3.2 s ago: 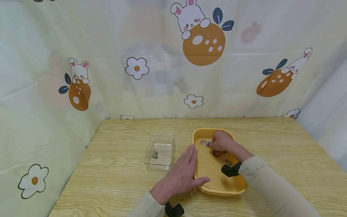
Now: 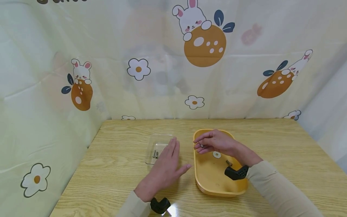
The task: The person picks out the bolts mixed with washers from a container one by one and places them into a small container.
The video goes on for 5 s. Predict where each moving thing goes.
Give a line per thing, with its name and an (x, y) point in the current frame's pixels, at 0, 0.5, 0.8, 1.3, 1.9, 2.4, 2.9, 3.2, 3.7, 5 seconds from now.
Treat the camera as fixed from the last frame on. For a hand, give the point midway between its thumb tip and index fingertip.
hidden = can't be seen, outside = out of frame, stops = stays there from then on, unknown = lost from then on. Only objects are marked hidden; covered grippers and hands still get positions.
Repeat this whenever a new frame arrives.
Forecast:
small metal bolt: (202, 145) (198, 145) (194, 145) (185, 145) (176, 145) (171, 146) (167, 147) (166, 148) hidden (158, 158)
left hand: (190, 150) (177, 147) (169, 146) (164, 147) (165, 148) stops
right hand: (202, 141) (198, 140) (195, 140) (187, 141) (179, 141) (173, 142) (170, 143) (169, 145) stops

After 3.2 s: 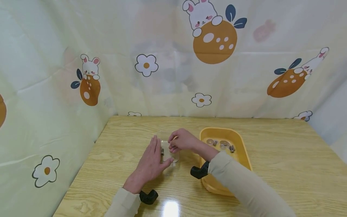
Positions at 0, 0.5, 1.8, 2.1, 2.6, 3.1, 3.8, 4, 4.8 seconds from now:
small metal bolt: (172, 145) hidden (164, 156) stops
left hand: (171, 148) (171, 147) (172, 148) (172, 148) (173, 147) (180, 145) (199, 149) (205, 152) unknown
right hand: (175, 142) (174, 145) (173, 143) (178, 139) (188, 134) (201, 131) (216, 133) (218, 134) (221, 138)

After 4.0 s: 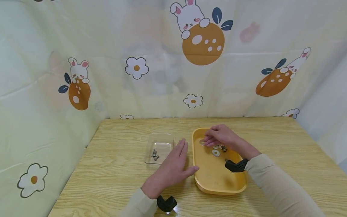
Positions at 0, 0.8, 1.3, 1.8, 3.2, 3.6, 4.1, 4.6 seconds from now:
right hand: (210, 134) (214, 137) (210, 141) (211, 143) (210, 142) (210, 142) (208, 143) (207, 145)

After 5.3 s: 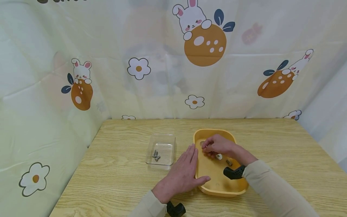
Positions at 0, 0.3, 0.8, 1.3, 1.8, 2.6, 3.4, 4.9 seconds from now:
small metal bolt: (205, 149) (206, 149) (207, 149) (206, 148) (203, 147) (194, 145) (184, 144) (164, 149)
right hand: (208, 149) (207, 146) (207, 145) (206, 144) (204, 143) (195, 140) (185, 140) (168, 146)

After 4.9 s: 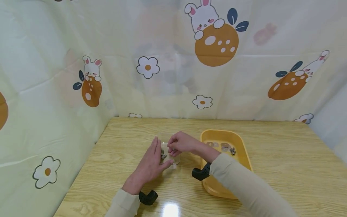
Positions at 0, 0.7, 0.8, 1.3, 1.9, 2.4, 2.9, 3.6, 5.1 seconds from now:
small metal bolt: (171, 148) (166, 151) (166, 151) (163, 153) stops
right hand: (175, 146) (175, 150) (174, 151) (174, 151) (174, 146) (180, 143) (190, 140) (212, 136) (230, 144)

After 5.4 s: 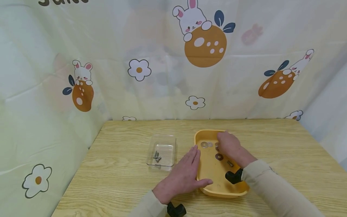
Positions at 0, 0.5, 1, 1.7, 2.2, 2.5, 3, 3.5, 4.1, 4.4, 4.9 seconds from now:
right hand: (222, 143) (223, 145) (223, 146) (223, 147) (221, 148) (221, 149) (219, 149) (218, 148) (214, 149) (213, 148) (212, 145)

